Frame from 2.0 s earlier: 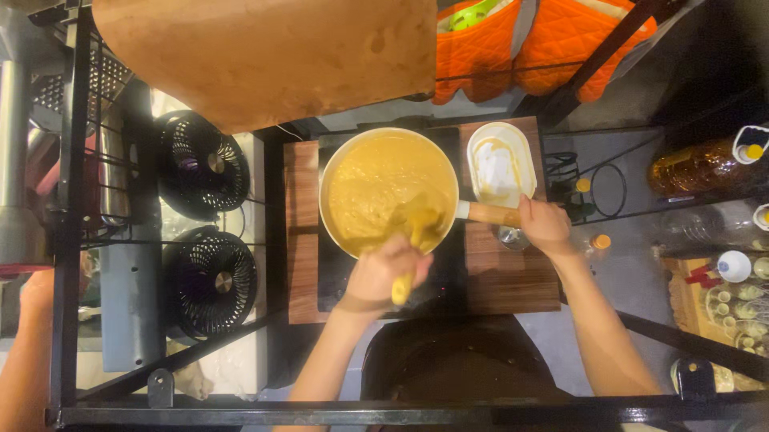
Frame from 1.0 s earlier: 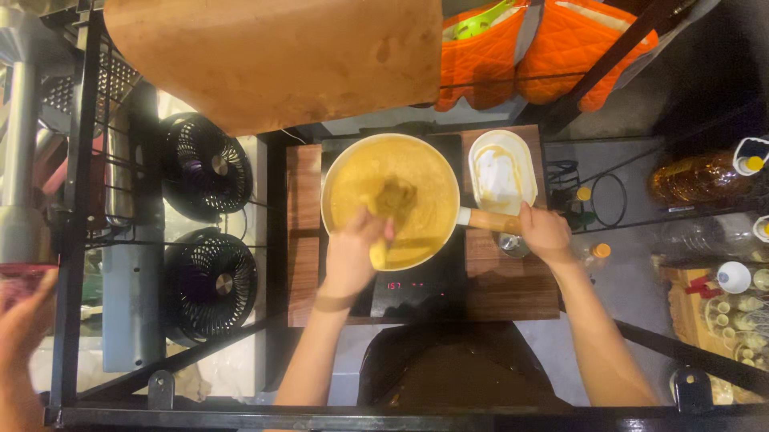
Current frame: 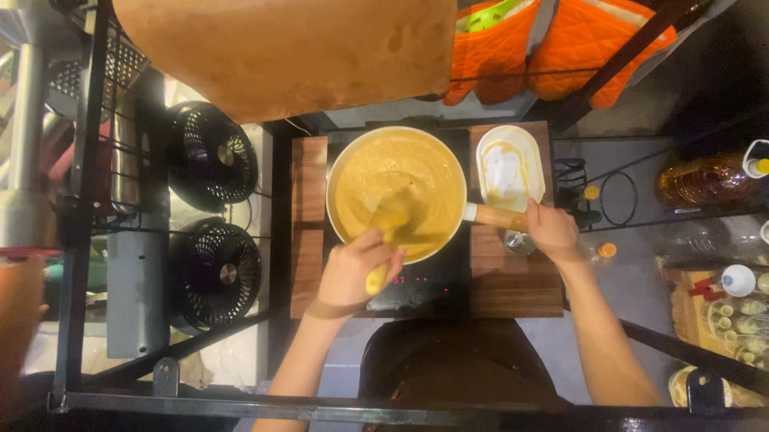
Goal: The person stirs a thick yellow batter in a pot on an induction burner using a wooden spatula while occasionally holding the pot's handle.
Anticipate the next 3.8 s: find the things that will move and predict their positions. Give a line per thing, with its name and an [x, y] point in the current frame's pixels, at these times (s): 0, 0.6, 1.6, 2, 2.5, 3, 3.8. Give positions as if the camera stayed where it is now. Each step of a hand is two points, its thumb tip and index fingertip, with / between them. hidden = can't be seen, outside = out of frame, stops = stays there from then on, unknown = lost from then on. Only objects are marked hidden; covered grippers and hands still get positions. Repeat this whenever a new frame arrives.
yellow spatula: [387, 240] [367, 225] [410, 251] [420, 233] [406, 225] [417, 243] [409, 228]
left hand: [398, 252]/[393, 251] [377, 231]/[372, 234] [424, 266]/[416, 271] [435, 251]/[427, 253] [420, 231]/[412, 237] [433, 245]/[423, 255] [422, 236]/[413, 240]

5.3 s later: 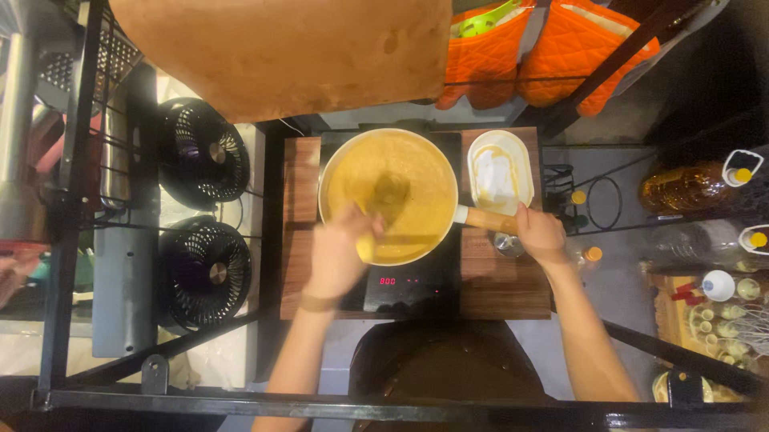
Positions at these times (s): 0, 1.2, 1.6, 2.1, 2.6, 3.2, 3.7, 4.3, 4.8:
yellow spatula: [376, 218] [404, 247] [411, 230] [403, 239] [423, 218] [411, 213] [391, 181] [374, 226] [386, 236]
left hand: [385, 217]/[377, 228] [416, 257]/[408, 261] [424, 240]/[413, 248] [416, 237]/[407, 249] [435, 227]/[429, 234] [418, 217]/[411, 225] [403, 191]/[399, 191] [380, 240]/[378, 237] [397, 254]/[391, 256]

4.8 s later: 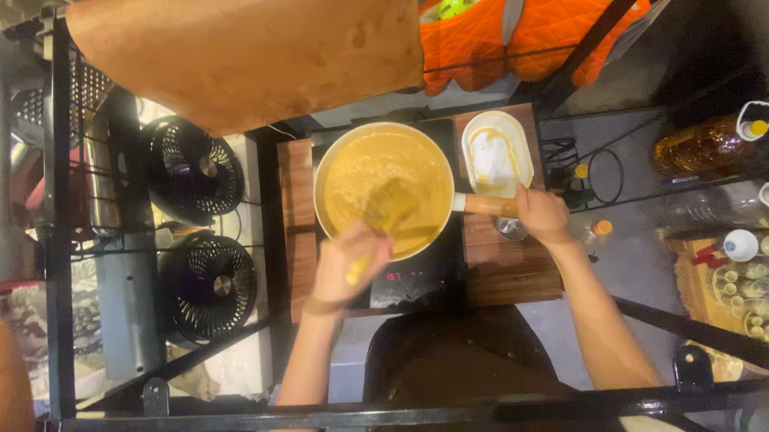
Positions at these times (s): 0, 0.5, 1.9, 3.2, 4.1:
yellow spatula: [377, 233] [364, 234] [390, 213] [358, 185] [384, 237]
left hand: [390, 249]/[384, 252] [378, 239]/[368, 245] [405, 219]/[395, 229] [369, 200]/[361, 200] [395, 256]/[384, 256]

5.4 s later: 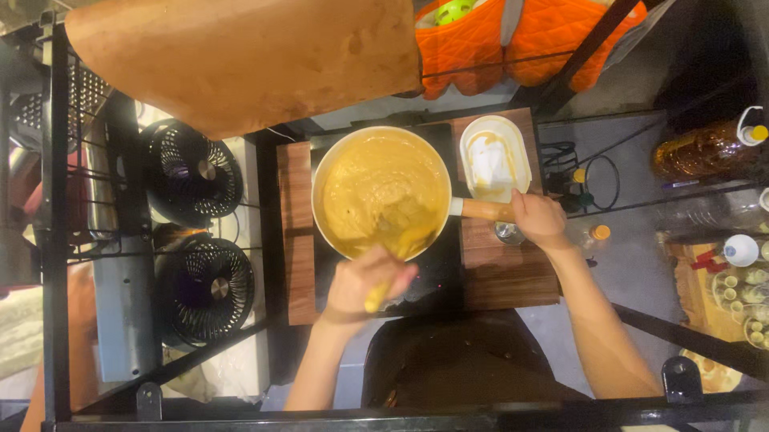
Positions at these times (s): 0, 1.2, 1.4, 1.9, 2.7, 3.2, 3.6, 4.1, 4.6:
yellow spatula: [393, 256] [381, 217] [406, 242] [382, 224] [392, 226] [353, 182] [358, 252] [370, 219] [388, 248]
left hand: [408, 271]/[398, 272] [396, 227]/[394, 229] [426, 250]/[416, 251] [400, 231]/[394, 236] [407, 232]/[401, 238] [369, 187]/[360, 193] [373, 280]/[365, 279] [387, 233]/[377, 236] [400, 262]/[393, 260]

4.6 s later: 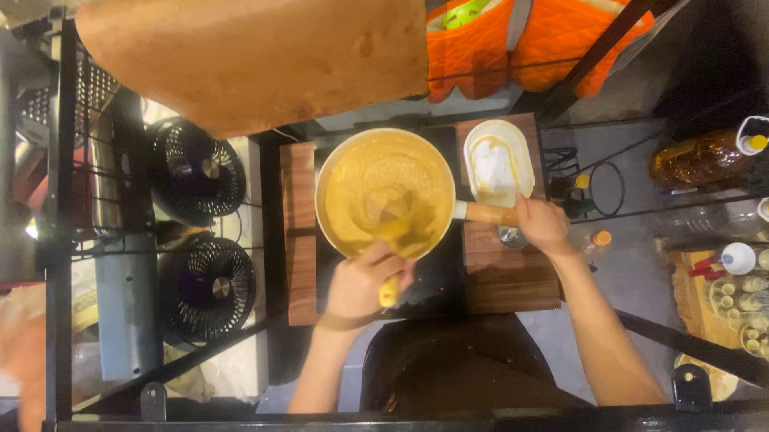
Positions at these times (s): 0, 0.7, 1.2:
yellow spatula: [393, 252] [394, 243] [376, 238]
left hand: [405, 267]/[398, 264] [408, 254]/[400, 260] [392, 237]/[385, 248]

